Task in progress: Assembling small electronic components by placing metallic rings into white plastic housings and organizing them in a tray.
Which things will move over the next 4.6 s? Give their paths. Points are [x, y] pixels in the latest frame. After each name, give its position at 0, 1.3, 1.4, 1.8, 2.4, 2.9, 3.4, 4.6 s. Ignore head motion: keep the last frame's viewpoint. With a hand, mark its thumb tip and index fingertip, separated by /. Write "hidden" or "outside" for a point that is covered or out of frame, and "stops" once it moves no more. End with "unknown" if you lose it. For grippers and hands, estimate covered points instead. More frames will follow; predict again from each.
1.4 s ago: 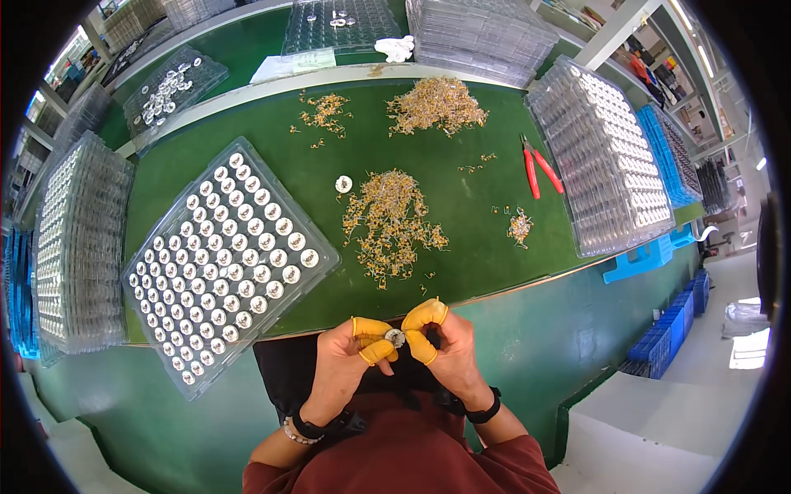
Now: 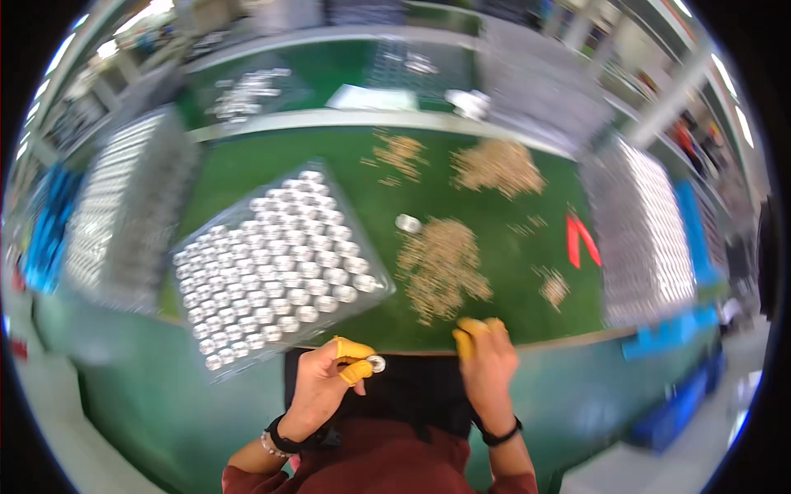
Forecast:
round white plastic housing: [376, 363] hidden hidden hidden [256, 212] stops
left hand: [369, 363]/[372, 352] [254, 227]/[250, 223] [224, 234]/[222, 228] [252, 271]/[265, 257] [400, 386]/[401, 374] [401, 386]/[403, 375] [408, 389]/[408, 373] [412, 372]/[413, 359]
right hand: [462, 336]/[469, 327] [468, 343]/[475, 339] [444, 339]/[453, 330] [431, 354]/[441, 351] [416, 379]/[421, 374] [415, 381]/[426, 375] [414, 383]/[429, 375] [454, 345]/[460, 339]

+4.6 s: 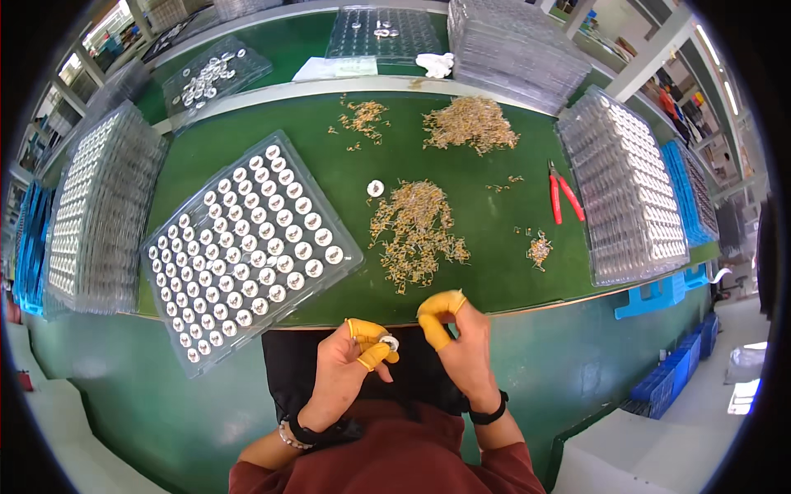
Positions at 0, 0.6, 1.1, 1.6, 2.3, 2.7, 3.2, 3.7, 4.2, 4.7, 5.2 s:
round white plastic housing: [388, 343] [389, 347] [386, 350] [370, 353] [182, 216] [196, 211] stops
round white plastic housing: hidden hidden hidden hidden hidden hidden [204, 237] [290, 330] [355, 343] [381, 346] [394, 345]
left hand: [384, 347]/[384, 332] [387, 354]/[388, 343] [383, 356]/[385, 347] [375, 360]/[374, 349] [188, 214]/[186, 207] [203, 218]/[197, 212] [195, 240]/[190, 233] [286, 331]/[282, 319] [352, 347]/[353, 331] [375, 351]/[376, 336] [389, 350]/[391, 339]
right hand: [426, 313]/[431, 306] [402, 343]/[405, 333] [395, 351]/[400, 344] [382, 353]/[388, 339] [420, 313]/[422, 305] [433, 313]/[436, 306] [420, 292]/[425, 276] [445, 297]/[447, 285] [453, 293]/[455, 282] [439, 293]/[445, 288] [408, 342]/[410, 332]

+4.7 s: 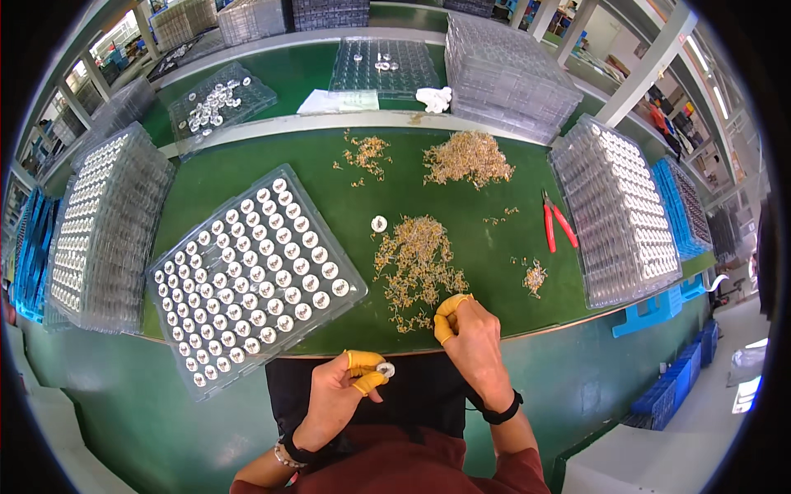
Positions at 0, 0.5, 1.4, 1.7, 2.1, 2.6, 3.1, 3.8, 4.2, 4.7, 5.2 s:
round white plastic housing: [386, 369] [398, 368] [395, 368] [398, 373] [379, 360] [391, 363] [394, 368] [406, 372] [399, 374] [389, 378] [380, 381]
left hand: [380, 374]/[381, 360] [393, 374]/[395, 362] [391, 375]/[392, 366] [395, 384]/[394, 368] [374, 361]/[381, 347] [386, 363]/[397, 349] [389, 368]/[397, 355] [399, 371]/[408, 358] [413, 367]/[420, 366] [409, 369]/[416, 369] [409, 375]/[405, 368]
right hand: [440, 319]/[446, 314] [412, 365]/[414, 356] [403, 370]/[409, 364] [403, 376]/[418, 363] [438, 327]/[444, 317] [467, 320]/[471, 310] [466, 317]/[468, 309] [470, 330]/[470, 333] [422, 372]/[430, 365] [417, 377]/[425, 369] [415, 377]/[422, 370]

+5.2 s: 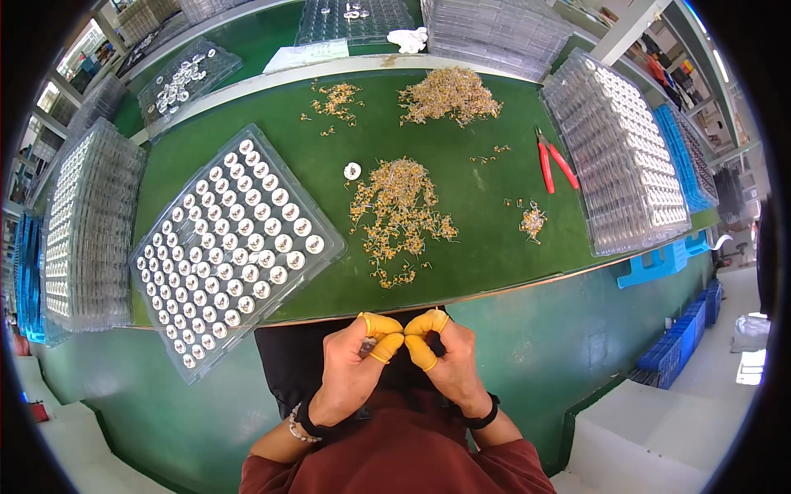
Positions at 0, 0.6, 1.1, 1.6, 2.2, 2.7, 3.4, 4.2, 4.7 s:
red-handled cutting pliers: [551, 159] [551, 159] [551, 159] [551, 159] [551, 159] [551, 159] [554, 150] [562, 191] [437, 360]
tiny wire-lead component: [404, 333] [401, 331] [403, 329] [405, 325] [405, 324] [412, 319] [418, 318] [414, 331] [398, 333]
left hand: [399, 338]/[394, 331] [390, 331]/[396, 327] [397, 331]/[398, 330] [400, 333]/[400, 325] [399, 332]/[398, 327] [404, 321]/[407, 320] [405, 316]/[410, 319] [402, 328]/[408, 330] [388, 333]/[392, 334]
right hand: [406, 340]/[412, 332] [402, 336]/[408, 335] [406, 337]/[407, 333] [410, 329]/[411, 325] [406, 330]/[411, 326] [555, 198]/[564, 189] [541, 167]/[562, 158] [568, 207]/[571, 181] [434, 383]/[439, 360]

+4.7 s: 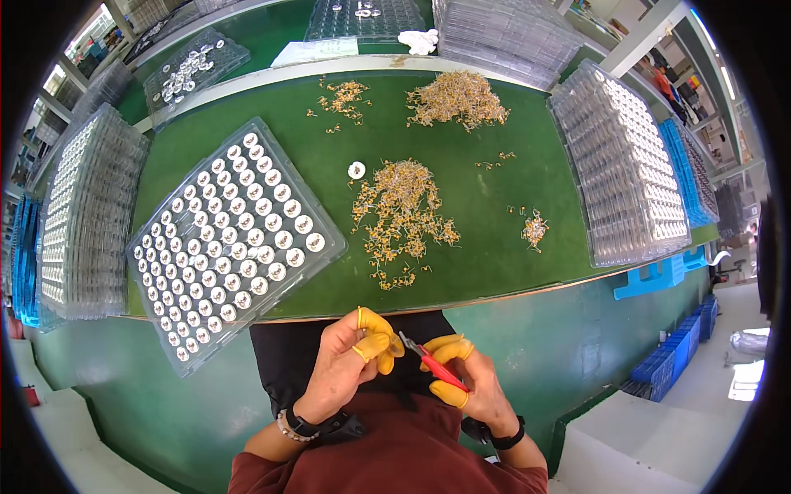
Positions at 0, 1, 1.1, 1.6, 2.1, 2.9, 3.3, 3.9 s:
red-handled cutting pliers: [434, 364] [437, 369] [438, 368] [441, 366] [441, 362] [439, 369] [441, 364] [543, 209]
left hand: [385, 335]/[389, 337] [389, 337]/[393, 340] [391, 337]/[394, 339] [393, 339]/[395, 341] [390, 338]/[395, 337] [396, 348]/[401, 347] stops
right hand: [429, 387]/[435, 364] [431, 390]/[434, 354] [430, 390]/[435, 354] [434, 384]/[440, 353] [438, 379]/[443, 353] [435, 387]/[435, 359] [437, 377]/[438, 356] [532, 222]/[550, 201]

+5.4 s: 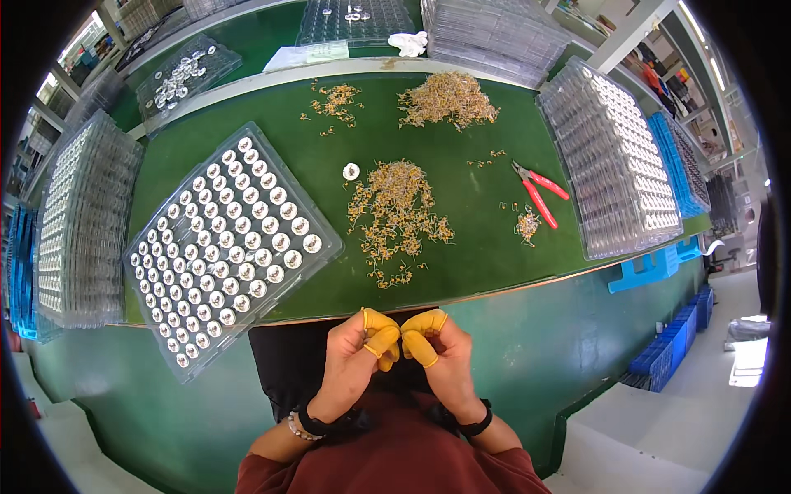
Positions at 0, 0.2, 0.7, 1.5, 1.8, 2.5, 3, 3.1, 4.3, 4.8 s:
tiny wire-lead component: [400, 332] [401, 332] [397, 327] [398, 350] [395, 357] [395, 343] hidden hidden hidden hidden
left hand: [392, 329]/[394, 335] [390, 329]/[394, 334] [385, 326]/[391, 334] [377, 352]/[379, 328] [382, 360]/[381, 344] [380, 350]/[384, 340] [380, 345]/[381, 329] [380, 346]/[381, 329] [377, 343]/[379, 336] [378, 344]/[379, 335]
right hand: [405, 336]/[405, 328] [406, 332]/[407, 328] [399, 332]/[403, 324] [406, 345]/[410, 339] [402, 353]/[403, 343] [402, 341]/[404, 333] [393, 341]/[394, 333] stops

